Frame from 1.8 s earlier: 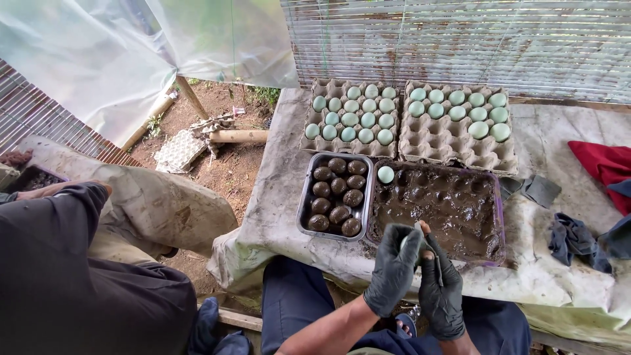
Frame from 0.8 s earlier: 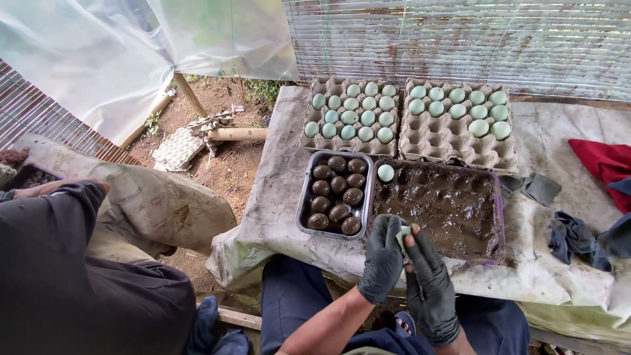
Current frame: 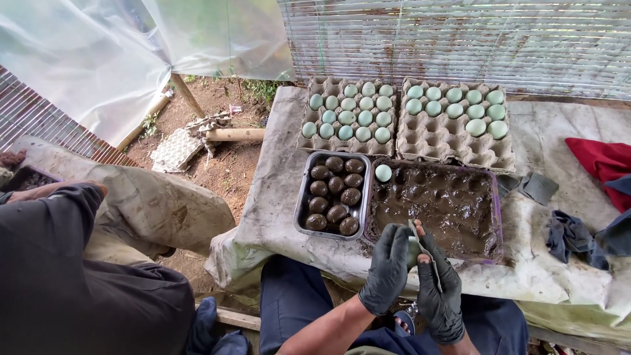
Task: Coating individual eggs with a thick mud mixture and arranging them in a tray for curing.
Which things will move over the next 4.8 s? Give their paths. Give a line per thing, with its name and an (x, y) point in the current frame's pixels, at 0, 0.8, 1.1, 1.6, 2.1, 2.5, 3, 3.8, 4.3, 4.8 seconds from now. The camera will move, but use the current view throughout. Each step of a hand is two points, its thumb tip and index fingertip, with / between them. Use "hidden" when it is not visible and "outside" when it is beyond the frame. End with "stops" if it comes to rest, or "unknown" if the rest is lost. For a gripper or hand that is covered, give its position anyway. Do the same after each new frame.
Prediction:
pale blue-green duck egg: (409, 247) (411, 244) (412, 243) (403, 241) (404, 248) (404, 243) (405, 247) (395, 241) (401, 244) (403, 250)
small gray sandpaper piece: (419, 243) (422, 241) (424, 241) (414, 248) (414, 250) (410, 248) (414, 248) (422, 257) (403, 254) (411, 250)
left hand: (404, 230)/(412, 239) (406, 230)/(413, 214) (415, 236)/(423, 225) (409, 220)/(410, 229) (405, 227)/(406, 236) (400, 225)/(404, 237) (404, 233)/(408, 241) (391, 223)/(396, 230) (390, 222)/(402, 236) (406, 234)/(411, 245)
right hand: (421, 257)/(420, 230) (420, 258)/(421, 230) (424, 257)/(423, 231) (412, 267)/(421, 240) (415, 272)/(420, 245) (411, 268)/(414, 240) (420, 268)/(418, 241) (428, 266)/(422, 244) (408, 279)/(409, 251) (412, 269)/(415, 243)

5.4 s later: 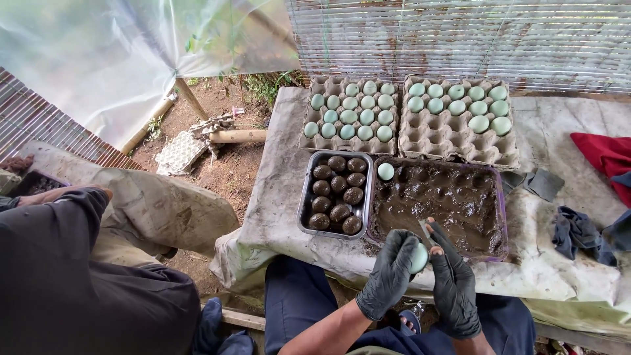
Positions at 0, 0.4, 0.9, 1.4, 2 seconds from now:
pale blue-green duck egg: (415, 256) (409, 250) (408, 258) (409, 277) (419, 262)
small gray sandpaper piece: (428, 237) (414, 249) (414, 259) (422, 276) (430, 255)
left hand: (413, 242)/(417, 243) (406, 233)/(411, 241) (410, 244)/(416, 248) (409, 261)/(419, 258) (423, 245)/(429, 256)
right hand: (434, 249)/(428, 227) (419, 272)/(418, 244) (416, 282)/(420, 255) (422, 289)/(420, 261) (430, 271)/(430, 244)

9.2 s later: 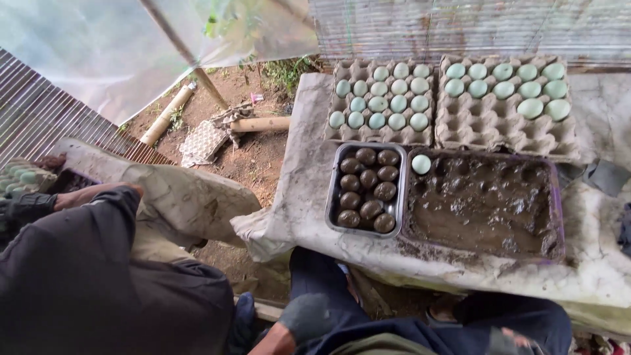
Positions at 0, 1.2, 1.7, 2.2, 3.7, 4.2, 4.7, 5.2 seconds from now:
pale blue-green duck egg: hidden (412, 252) (418, 254) (414, 234) (408, 238) (415, 227) (401, 225) (416, 244)
small gray sandpaper piece: hidden (419, 256) (427, 248) (417, 240) (418, 237) (421, 224) (419, 240) (425, 235)
left hand: (333, 318)/(326, 318) (415, 239)/(419, 241) (421, 240)/(430, 244) (412, 225)/(420, 230) (414, 225)/(416, 227) (415, 217)/(420, 221) (395, 210)/(403, 213) (418, 231)/(423, 239)

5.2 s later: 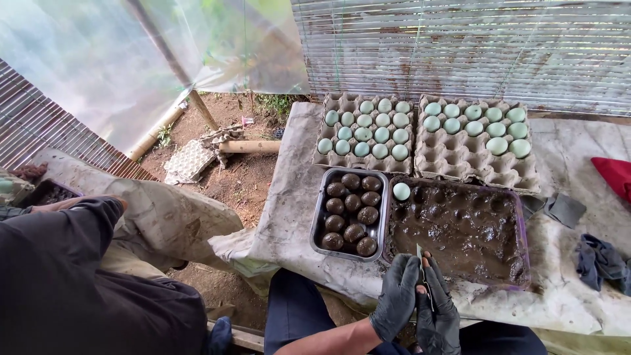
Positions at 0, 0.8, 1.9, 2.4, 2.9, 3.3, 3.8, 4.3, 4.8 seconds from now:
left hand: (414, 260)/(419, 268) (414, 261)/(414, 263) (418, 261)/(422, 265) (405, 246)/(411, 252) (412, 258)/(416, 262) (412, 256)/(416, 260) (409, 259)/(414, 267) (419, 255)/(422, 260) (407, 249)/(412, 258)

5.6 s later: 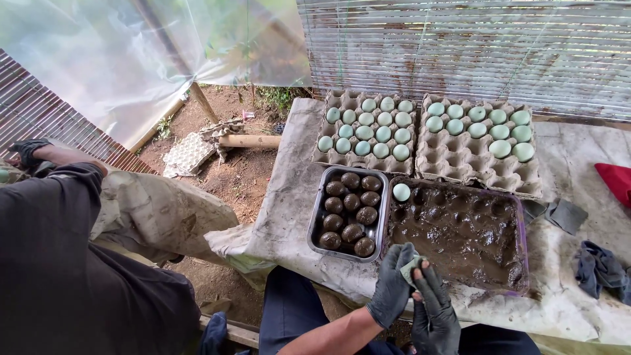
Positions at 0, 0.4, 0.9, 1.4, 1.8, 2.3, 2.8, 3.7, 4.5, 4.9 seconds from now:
pale blue-green duck egg: (410, 265) (415, 273) (405, 264) (412, 274) (416, 275) (413, 278) (414, 280) (409, 273) (416, 281) (418, 293)
small gray sandpaper piece: (411, 270) (427, 272) (408, 269) (418, 274) (427, 275) (423, 282) (421, 268) (422, 275) (427, 278) (434, 279)
left hand: (412, 249)/(416, 258) (417, 256)/(421, 261) (401, 246)/(408, 261) (412, 259)/(417, 268) (412, 254)/(416, 265) (418, 263)/(422, 273) (413, 264)/(418, 273) (408, 253)/(410, 264) (413, 261)/(419, 273) (427, 270)/(430, 283)

